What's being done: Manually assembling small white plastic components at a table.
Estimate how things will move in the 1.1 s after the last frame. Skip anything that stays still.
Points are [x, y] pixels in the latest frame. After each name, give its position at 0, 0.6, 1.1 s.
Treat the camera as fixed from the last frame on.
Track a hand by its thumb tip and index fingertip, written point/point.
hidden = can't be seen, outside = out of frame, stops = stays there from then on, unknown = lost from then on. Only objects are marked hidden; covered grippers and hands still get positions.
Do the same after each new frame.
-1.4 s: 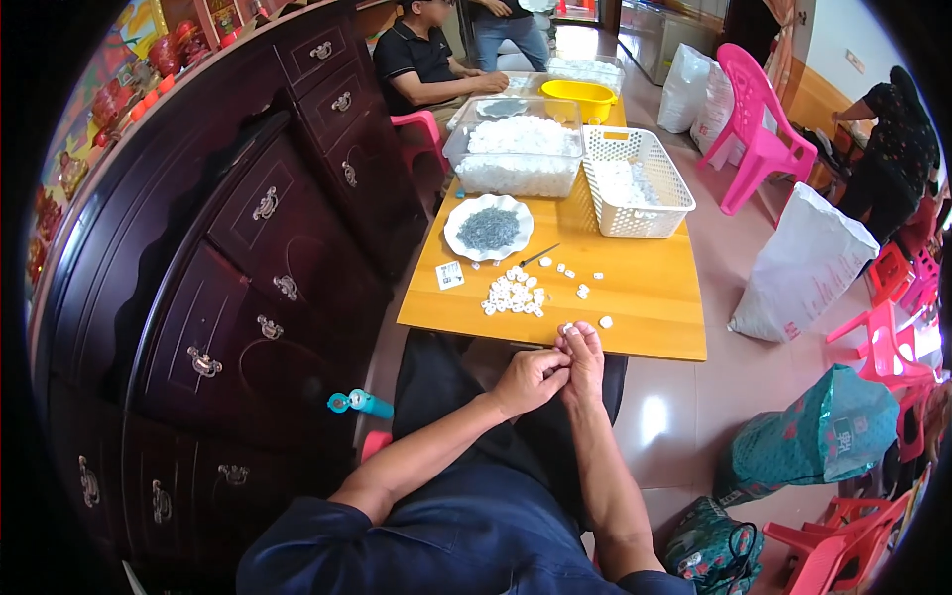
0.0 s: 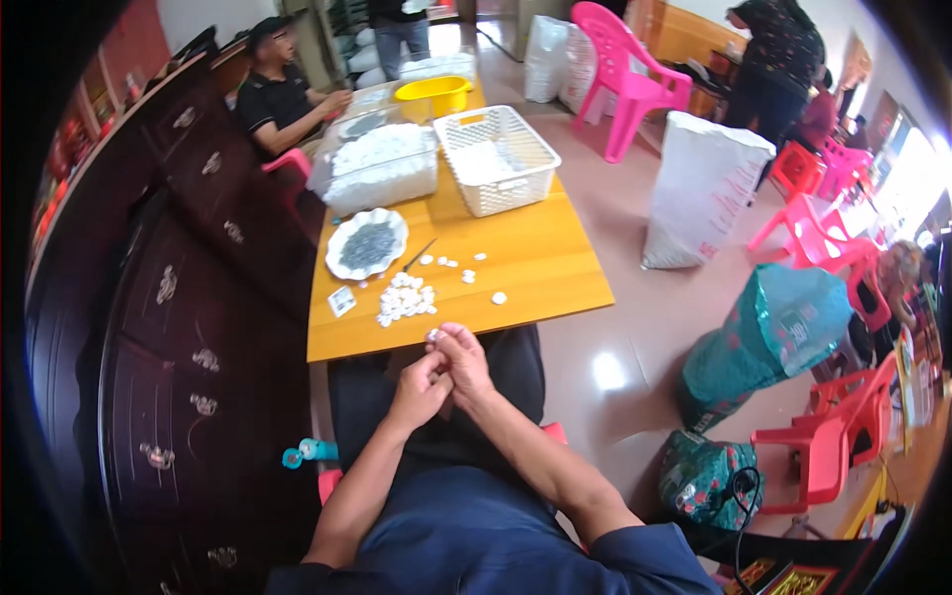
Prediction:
left hand: [449, 373]/[452, 366] [411, 345]/[409, 336] [409, 343]/[409, 333]

